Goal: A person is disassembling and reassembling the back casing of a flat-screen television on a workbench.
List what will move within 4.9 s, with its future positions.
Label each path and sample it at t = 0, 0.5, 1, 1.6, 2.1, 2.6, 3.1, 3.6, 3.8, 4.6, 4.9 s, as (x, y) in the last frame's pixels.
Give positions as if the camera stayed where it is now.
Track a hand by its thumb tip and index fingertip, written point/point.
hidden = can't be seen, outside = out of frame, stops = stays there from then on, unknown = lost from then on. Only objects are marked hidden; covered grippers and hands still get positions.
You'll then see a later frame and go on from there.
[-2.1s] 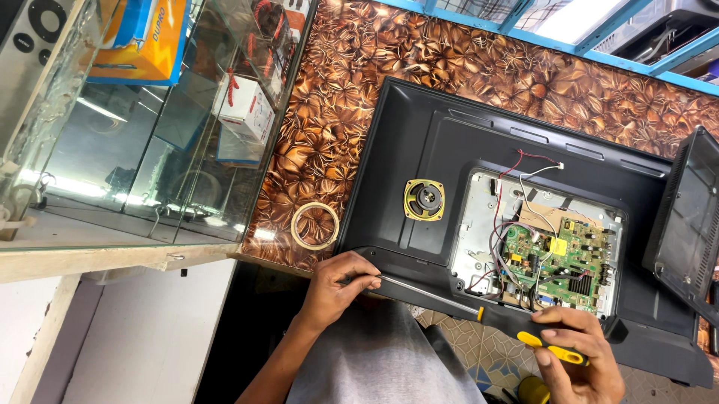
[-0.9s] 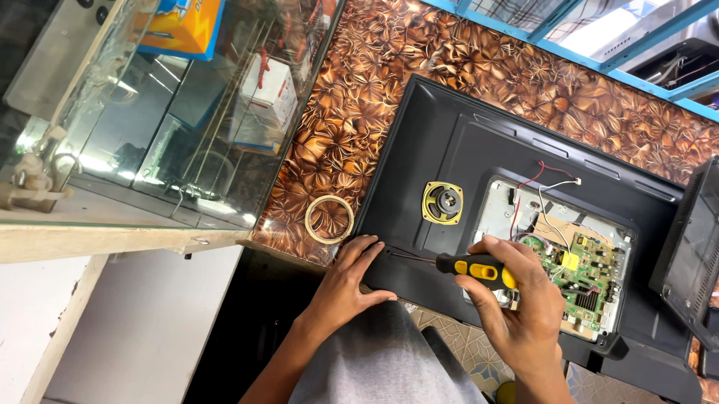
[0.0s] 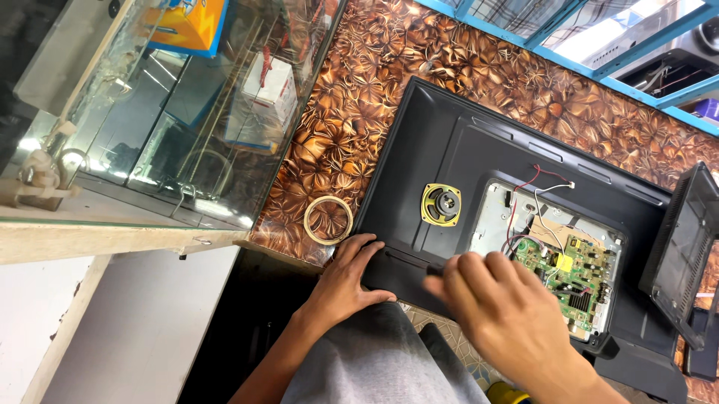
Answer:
black and yellow screwdriver: (433, 270) (423, 282) (411, 270) (416, 263) (433, 268) (426, 264) (420, 265) (422, 278) (426, 272) (415, 267) (426, 269)
right hand: (430, 284)/(449, 271) (436, 306)/(388, 269) (418, 284)/(423, 245) (446, 283)/(424, 246) (435, 296)/(396, 246) (437, 286)/(417, 250) (412, 283)/(422, 238) (435, 296)/(389, 258) (429, 290)/(416, 252) (402, 288)/(423, 251) (429, 290)/(416, 249)

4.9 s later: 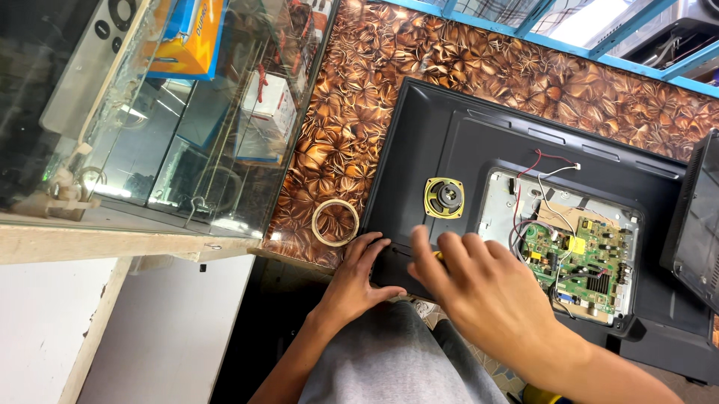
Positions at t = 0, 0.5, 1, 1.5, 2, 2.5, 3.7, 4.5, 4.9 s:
black and yellow screwdriver: (427, 257) (435, 255) (423, 270) (432, 259) (430, 256) (422, 259) hidden (614, 361) (649, 370)
left hand: (403, 292)/(388, 241) (404, 292)/(389, 242) (405, 292)/(389, 242) (405, 293)/(389, 242) (403, 292)/(389, 242) (402, 291)/(390, 242) (389, 281)/(389, 242) (452, 188)/(462, 180) (456, 185)/(460, 186)
right hand: (432, 277)/(415, 238) (422, 283)/(417, 239) (439, 290)/(401, 259) (441, 276)/(430, 240) (426, 276)/(418, 244) (442, 286)/(415, 258) (405, 270)/(432, 251) (703, 379)/(679, 374) outside/(712, 390)

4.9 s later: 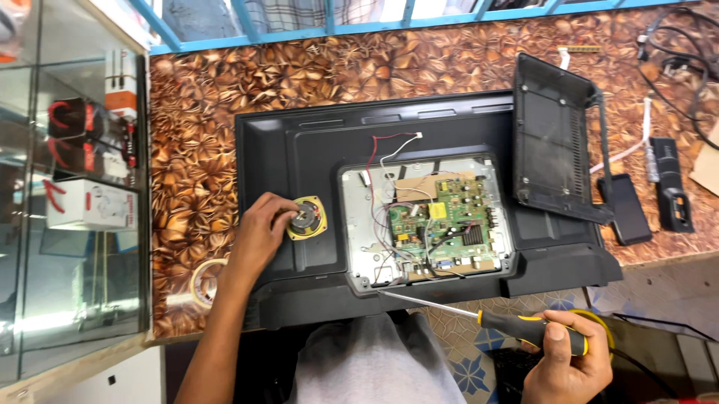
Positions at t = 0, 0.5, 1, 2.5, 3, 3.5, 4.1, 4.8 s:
black and yellow screwdriver: (494, 321) (616, 363) (640, 403) (679, 299) (626, 305) (607, 333) outside outside
small metal screw: hidden hidden hidden (546, 235) (499, 235) (492, 247) (657, 229) (658, 219)
left hand: (291, 211)/(298, 209) (307, 209)/(314, 208) (480, 281)/(480, 280) (545, 227)/(542, 235) (496, 231)/(492, 234) (492, 240)/(484, 248) (598, 284)/(593, 254) (581, 289)/(593, 241)
right hand: (560, 321)/(549, 317) outside/(695, 398) outside outside (694, 351)/(710, 339) (666, 378)/(687, 369) outside outside

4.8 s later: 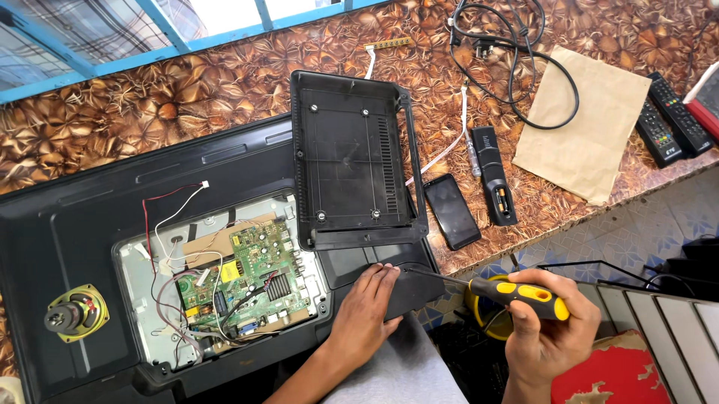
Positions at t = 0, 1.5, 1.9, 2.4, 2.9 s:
black and yellow screwdriver: (494, 291) (445, 307) (425, 300) (435, 292) (443, 276)
left hand: (400, 318)/(398, 270) (402, 323)/(398, 282) (401, 323)/(398, 283) (398, 325)/(394, 283) (397, 324)/(391, 284)
right hand: (520, 303)/(537, 281) (488, 339)/(414, 283) (463, 319)/(412, 267) (441, 294)/(441, 250) (458, 295)/(441, 242)

